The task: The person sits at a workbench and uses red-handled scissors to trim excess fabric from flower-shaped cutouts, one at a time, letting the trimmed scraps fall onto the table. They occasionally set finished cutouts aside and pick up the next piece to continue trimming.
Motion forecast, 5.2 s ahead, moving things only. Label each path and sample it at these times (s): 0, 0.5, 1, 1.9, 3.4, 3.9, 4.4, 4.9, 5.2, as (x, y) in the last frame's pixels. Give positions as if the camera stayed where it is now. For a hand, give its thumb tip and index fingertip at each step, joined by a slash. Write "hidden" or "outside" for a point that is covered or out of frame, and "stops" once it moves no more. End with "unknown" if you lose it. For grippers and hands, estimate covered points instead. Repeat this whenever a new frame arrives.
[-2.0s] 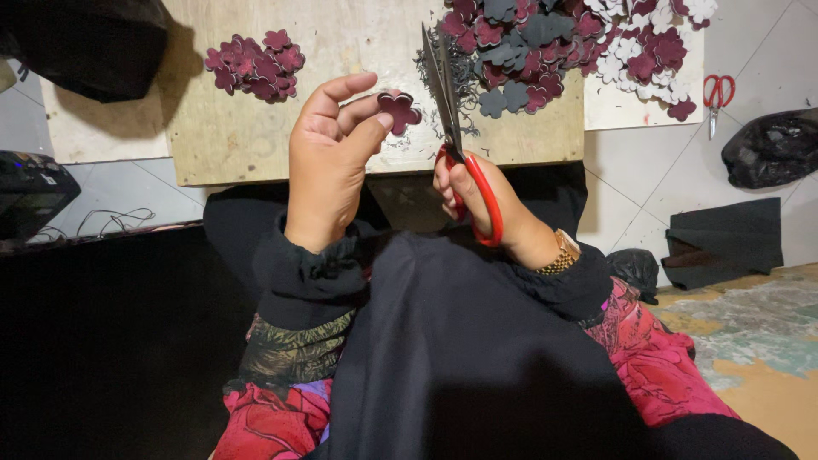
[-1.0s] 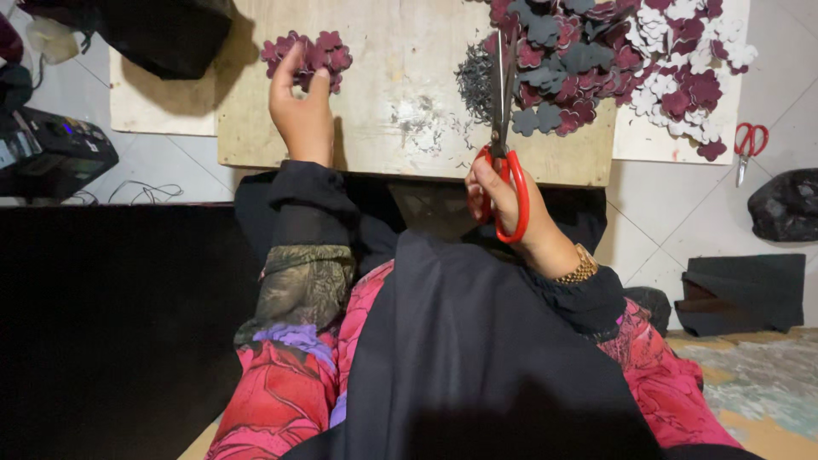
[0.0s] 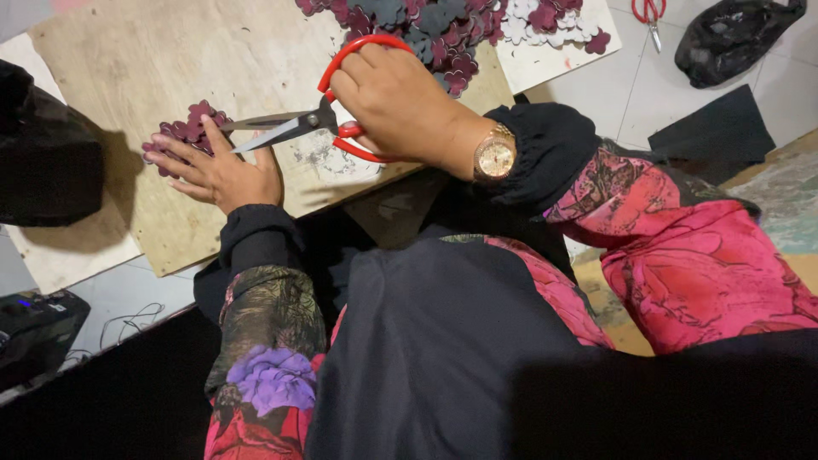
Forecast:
large red-handled scissors: (322, 119) (374, 101) (412, 90) (407, 87) (404, 80) (406, 84) (409, 80) (408, 70) (411, 69)
left hand: (258, 139)/(205, 115) (270, 138)/(187, 114) (309, 137)/(243, 102) (384, 51)/(362, 11) (363, 15)/(356, 18) (360, 14)/(352, 14) (343, 11)/outside outside outside
right hand: (353, 122)/(344, 87) (388, 126)/(390, 85) (407, 110)/(420, 85) (402, 107)/(417, 75) (407, 108)/(426, 57) (407, 107)/(424, 70) (414, 100)/(425, 64) (407, 90)/(419, 52) (407, 92)/(422, 59)

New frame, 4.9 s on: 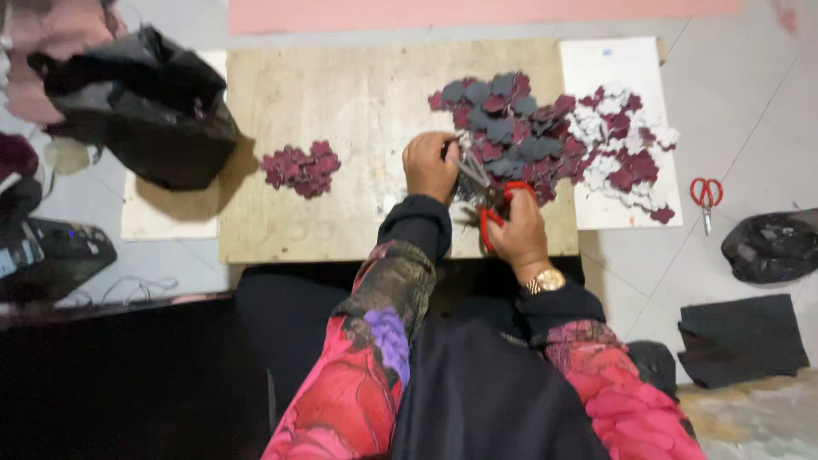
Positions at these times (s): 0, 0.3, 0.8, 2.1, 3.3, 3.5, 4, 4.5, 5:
large red-handled scissors: (489, 194) (492, 194) (490, 195) (523, 161) (470, 240) (475, 237) (471, 238) (465, 241) (467, 246)
maroon flower cutout: (450, 144) (448, 142) (446, 134) (450, 146) (449, 188) (454, 184) (448, 184) (433, 187) (442, 199)
left hand: (459, 132)/(458, 124) (457, 131)/(454, 124) (454, 125)/(448, 117) (437, 148)/(442, 146) (438, 198)/(435, 193) (445, 197)/(442, 192) (439, 196)/(437, 188) (426, 194)/(424, 187) (438, 207)/(431, 201)
right hand: (483, 207)/(503, 186) (482, 208)/(503, 190) (484, 210)/(505, 187) (486, 175)/(495, 166) (466, 299)/(433, 243) (467, 296)/(436, 242) (475, 287)/(442, 260) (470, 281)/(454, 276) (470, 298)/(449, 266)

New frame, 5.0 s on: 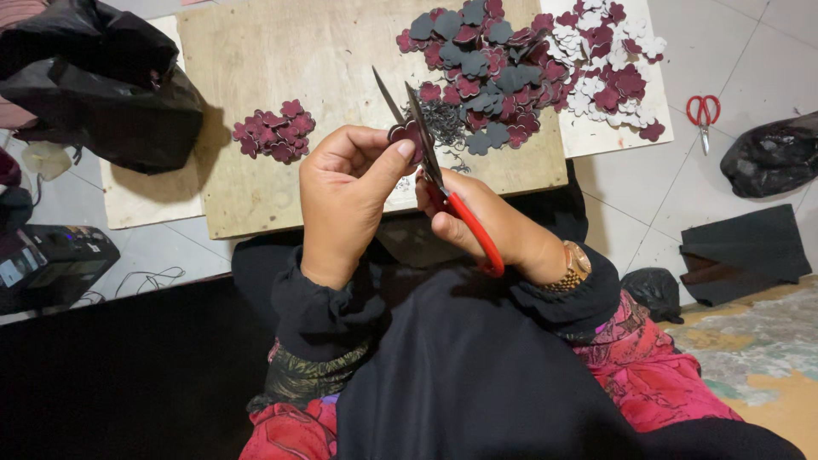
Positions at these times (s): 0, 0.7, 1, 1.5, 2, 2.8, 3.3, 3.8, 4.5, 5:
maroon flower cutout: (408, 141) (416, 146) (423, 152) (427, 155) (429, 159) (422, 162) (419, 157) (412, 157) (405, 151) (399, 137)
left hand: (405, 148)/(398, 143) (414, 152)/(405, 149) (419, 158)/(414, 156) (424, 157)/(419, 157) (425, 160)/(423, 162) (417, 164)/(412, 165) (413, 159)/(411, 160) (405, 153)/(405, 154) (397, 143)/(397, 145) (394, 134)/(392, 133)
right hand: (441, 228)/(426, 207) (453, 223)/(418, 205) (465, 221)/(417, 204) (463, 229)/(411, 190) (462, 224)/(419, 209) (458, 223)/(433, 223) (449, 214)/(436, 218) (446, 216)/(439, 218) (446, 210)/(445, 218) (444, 202)/(443, 215)

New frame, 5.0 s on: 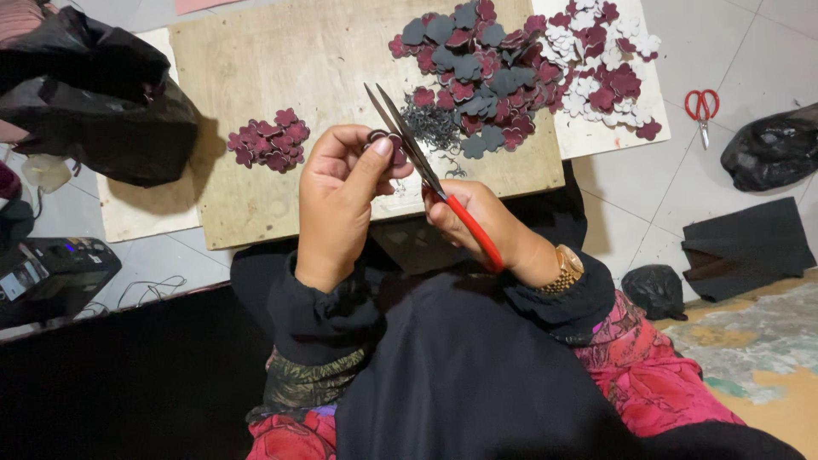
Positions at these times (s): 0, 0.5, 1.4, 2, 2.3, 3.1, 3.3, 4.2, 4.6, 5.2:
maroon flower cutout: (386, 147) (383, 137) (391, 148) (393, 142) (396, 141) (390, 146) (392, 147) (408, 156) (411, 163) (422, 164)
left hand: (381, 144)/(380, 143) (386, 143)/(379, 127) (392, 149)/(375, 138) (390, 148)/(362, 125) (395, 149)/(363, 131) (386, 154)/(353, 139) (388, 157)/(355, 140) (408, 162)/(394, 148) (412, 161)/(407, 163) (416, 166)/(412, 170)
right hand: (434, 210)/(435, 222) (431, 199)/(436, 218) (432, 225)/(417, 212) (425, 235)/(412, 212) (427, 230)/(415, 210) (433, 226)/(429, 224) (437, 233)/(424, 223) (453, 231)/(412, 212) (448, 231)/(406, 201) (443, 224)/(417, 208)

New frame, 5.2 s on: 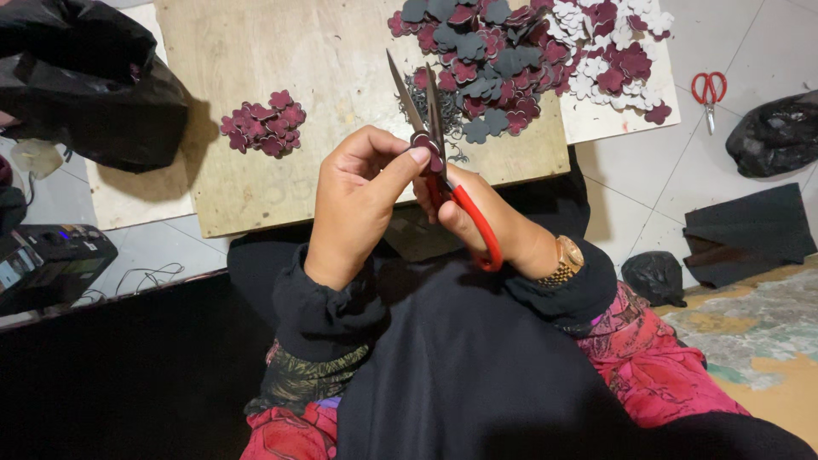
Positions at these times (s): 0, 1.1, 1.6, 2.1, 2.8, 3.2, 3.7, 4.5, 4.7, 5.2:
maroon flower cutout: (426, 151) (408, 145) (394, 145) (385, 132) (392, 139) (388, 133) (391, 129) (393, 131) (395, 130) (386, 123)
left hand: (419, 153)/(415, 157) (401, 145)/(397, 144) (389, 139)/(383, 139) (381, 131)/(381, 120) (391, 135)/(393, 128) (399, 134)/(391, 117) (399, 134)/(381, 104) (394, 133)/(385, 123) (393, 131)/(386, 123) (391, 132)/(376, 115)
right hand: (448, 214)/(419, 196) (444, 210)/(432, 207) (436, 207)/(434, 208) (435, 199)/(428, 203) (436, 209)/(425, 204) (434, 208)/(418, 200) (427, 215)/(417, 196) (431, 205)/(425, 203) stops

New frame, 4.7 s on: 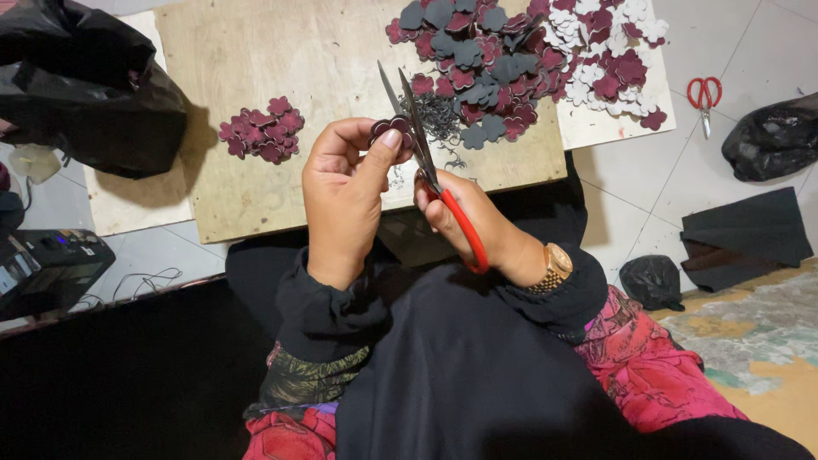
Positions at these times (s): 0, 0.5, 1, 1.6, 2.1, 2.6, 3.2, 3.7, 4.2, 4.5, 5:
maroon flower cutout: (392, 135) (383, 129) (378, 124) (395, 137) (393, 138) (406, 149) (416, 151) (417, 154) (421, 149) (413, 148) (413, 160)
left hand: (391, 137)/(384, 128) (389, 138)/(374, 121) (378, 135)/(354, 110) (392, 148)/(363, 121) (386, 146)/(358, 122) (405, 155)/(393, 143) (409, 157)/(404, 154) (414, 161)/(410, 167) (417, 158)/(413, 167) (406, 148)/(406, 152) (410, 157)/(405, 154)
right hand: (432, 211)/(424, 208) (427, 212)/(424, 210) (424, 213)/(426, 214) (434, 225)/(421, 216) (438, 222)/(429, 216) (447, 232)/(419, 222) (449, 223)/(413, 207) (446, 219)/(416, 205) (445, 212)/(422, 207) (444, 215)/(421, 208) (441, 224)/(416, 208)

